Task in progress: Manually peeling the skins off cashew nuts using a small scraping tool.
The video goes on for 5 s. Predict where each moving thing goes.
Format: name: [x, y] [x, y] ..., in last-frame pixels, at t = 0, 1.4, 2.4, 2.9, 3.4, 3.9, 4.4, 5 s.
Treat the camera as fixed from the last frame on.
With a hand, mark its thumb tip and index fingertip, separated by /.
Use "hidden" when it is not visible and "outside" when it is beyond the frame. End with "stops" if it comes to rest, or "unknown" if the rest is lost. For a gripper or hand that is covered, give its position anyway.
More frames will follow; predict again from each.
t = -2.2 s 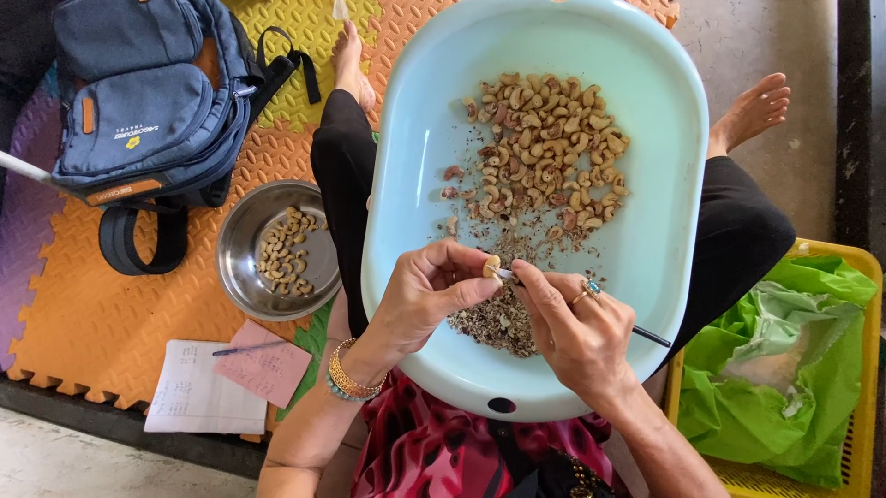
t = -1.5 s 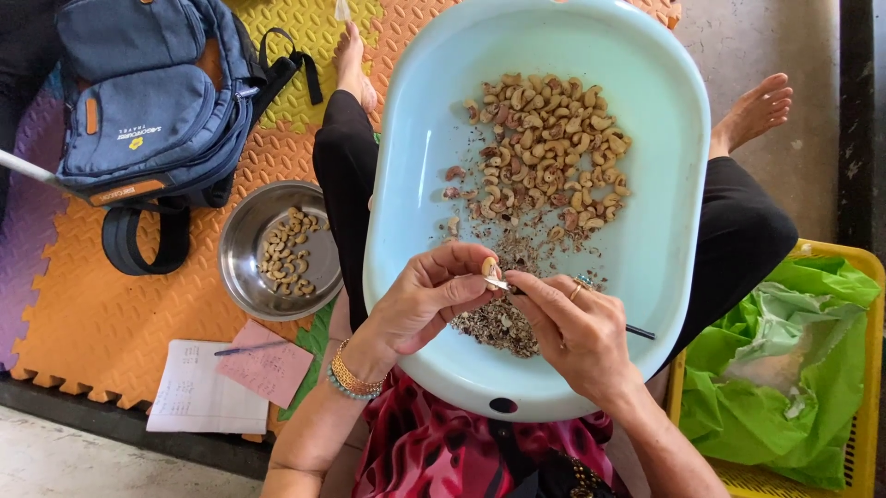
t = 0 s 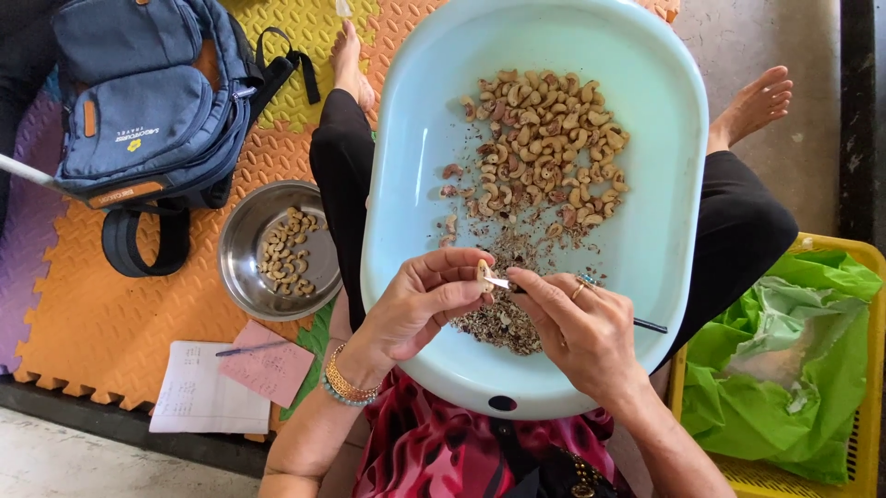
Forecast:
small black-handled scraping knife: [574, 304] [585, 303] [584, 302] [598, 290] [580, 299] [574, 303] [572, 290] [622, 278]
left hand: [477, 286]/[486, 256] [478, 282]/[483, 258] [476, 285]/[484, 267] [476, 282]/[488, 259] [468, 261]/[475, 240] [467, 258]/[476, 243] [461, 249]/[471, 252] [286, 219]/[268, 211]
right hand: [528, 291]/[514, 274] [532, 285]/[512, 265] [533, 284]/[515, 267] [552, 267]/[541, 249] [534, 279]/[521, 264] [531, 285]/[517, 270] [553, 281]/[542, 264] [616, 270]/[606, 248]

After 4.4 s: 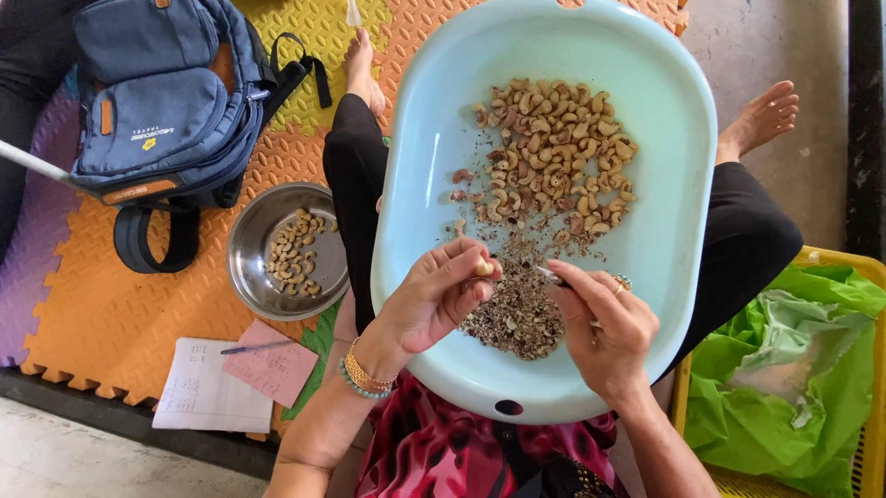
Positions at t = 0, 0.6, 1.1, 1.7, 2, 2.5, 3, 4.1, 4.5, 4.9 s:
small black-handled scraping knife: [580, 293] [629, 283] [652, 279] [638, 270] [630, 268] [601, 279] [604, 284] [597, 285] [600, 286] [593, 291]
cashew nut: hidden hidden hidden hidden [548, 166] [539, 226] [540, 232] [519, 243] [514, 245] [514, 251]
left hand: [470, 251]/[480, 254] [297, 217]/[279, 209] [541, 138]/[542, 125] [539, 141]/[542, 129] [540, 154]/[556, 147] [533, 244]/[534, 202] [531, 251]/[530, 206] [517, 263]/[496, 236] [511, 264]/[491, 235] [510, 267]/[490, 240]
right hand: [561, 285]/[551, 267] [623, 275]/[614, 253] [647, 278]/[640, 253] [633, 271]/[625, 246] [625, 267]/[616, 244] [573, 258]/[566, 236] [565, 259]/[555, 236] [552, 257]/[539, 238] [551, 258]/[536, 236] [547, 258]/[530, 239]

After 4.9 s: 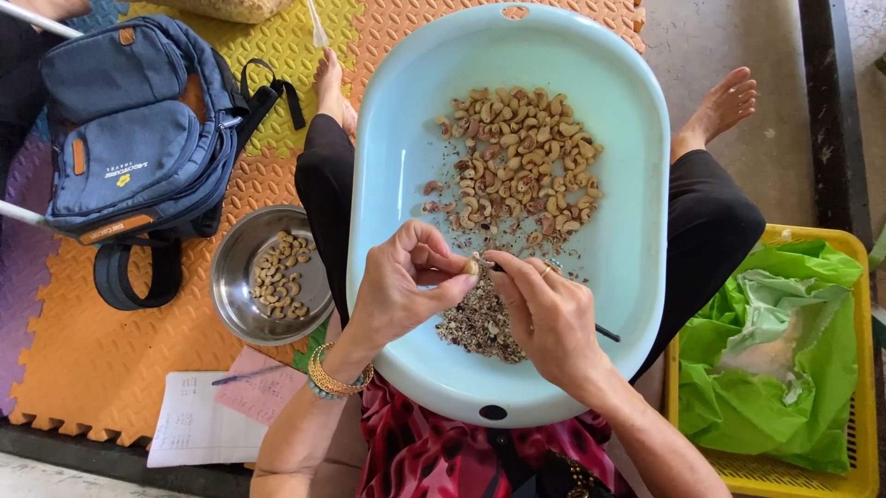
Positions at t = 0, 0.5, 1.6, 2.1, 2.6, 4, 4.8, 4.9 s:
left hand: [470, 282]/[448, 257] [464, 276]/[439, 249] [472, 291]/[452, 260] [469, 278]/[453, 240] [466, 273]/[437, 238] [470, 286]/[461, 261] [457, 263]/[472, 247] [454, 262]/[471, 246]

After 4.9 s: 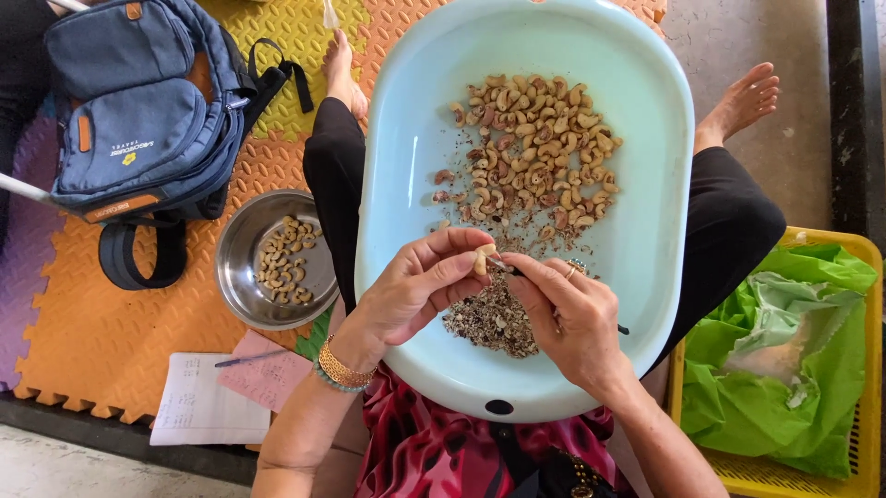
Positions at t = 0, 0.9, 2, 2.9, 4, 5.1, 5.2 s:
small black-handled scraping knife: [558, 295] [561, 295] [561, 293] [552, 296] [579, 281] [608, 260] [606, 261]
cashew nut: [483, 257] [482, 253] [475, 259] [493, 268] [400, 253] hidden hidden
left hand: [467, 254]/[483, 238] [476, 272]/[485, 237] [470, 273]/[476, 246] [482, 260]/[492, 247] [394, 261]/[391, 229] [495, 151]/[496, 142] [488, 150]/[494, 139]
right hand: [519, 276]/[504, 257] [517, 275]/[501, 255] [527, 277]/[507, 254] [512, 274]/[502, 254] [550, 269]/[539, 251] [602, 263]/[590, 242] [600, 262]/[587, 241]

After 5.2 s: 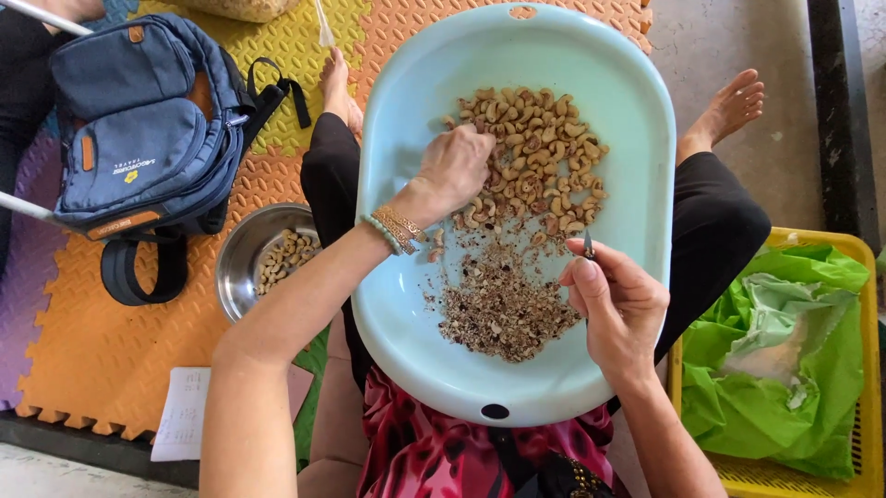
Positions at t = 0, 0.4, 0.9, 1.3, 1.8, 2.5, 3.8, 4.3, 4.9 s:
small black-handled scraping knife: [590, 263] [583, 263] [581, 260] [568, 275] [561, 279] [558, 280] [549, 295] [554, 297] [555, 289]
cashew nut: hidden hidden [523, 218] [530, 261] [523, 266] [507, 268] [493, 264] [491, 270] [504, 285]
left hand: [477, 162]/[484, 152] [469, 161]/[487, 155] [524, 215]/[534, 195] [523, 256]/[531, 236] [515, 272]/[526, 253] [498, 271]/[505, 243] [483, 267]/[487, 252] [475, 270]/[480, 257] [486, 293]/[500, 277]
right hand: [583, 264]/[571, 245] [578, 265]/[564, 245] [567, 261]/[564, 240] [538, 274]/[539, 260] [534, 284]/[533, 274] [541, 274]/[524, 268] [527, 283]/[513, 266] [521, 282]/[511, 264] [515, 282]/[510, 269]

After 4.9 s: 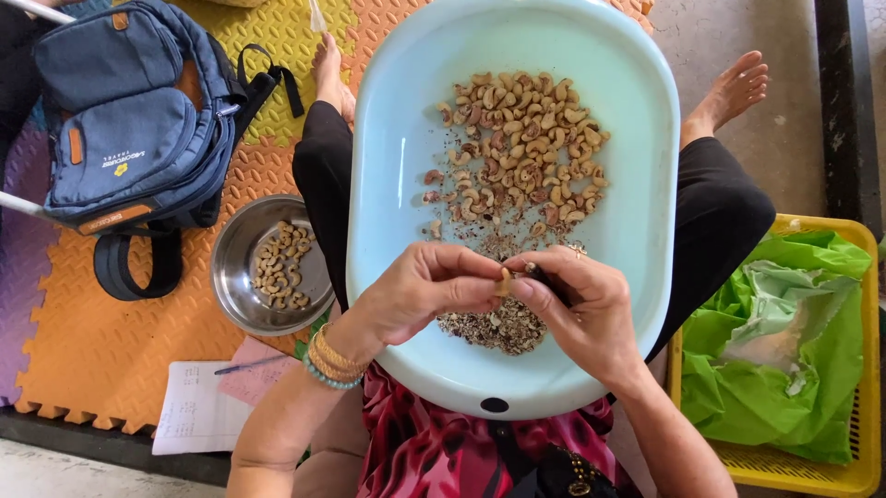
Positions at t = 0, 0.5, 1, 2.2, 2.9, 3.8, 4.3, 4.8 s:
cashew nut: [504, 282] [504, 270] [499, 274] [485, 271] [496, 286] [481, 268] [489, 277] [479, 265]
left hand: [485, 290]/[500, 273] [489, 278]/[505, 269] [493, 285]/[506, 273] [476, 282]/[486, 273] [488, 294]/[500, 286] [482, 274]/[482, 262] [482, 288]/[494, 278] [476, 275]/[481, 266]

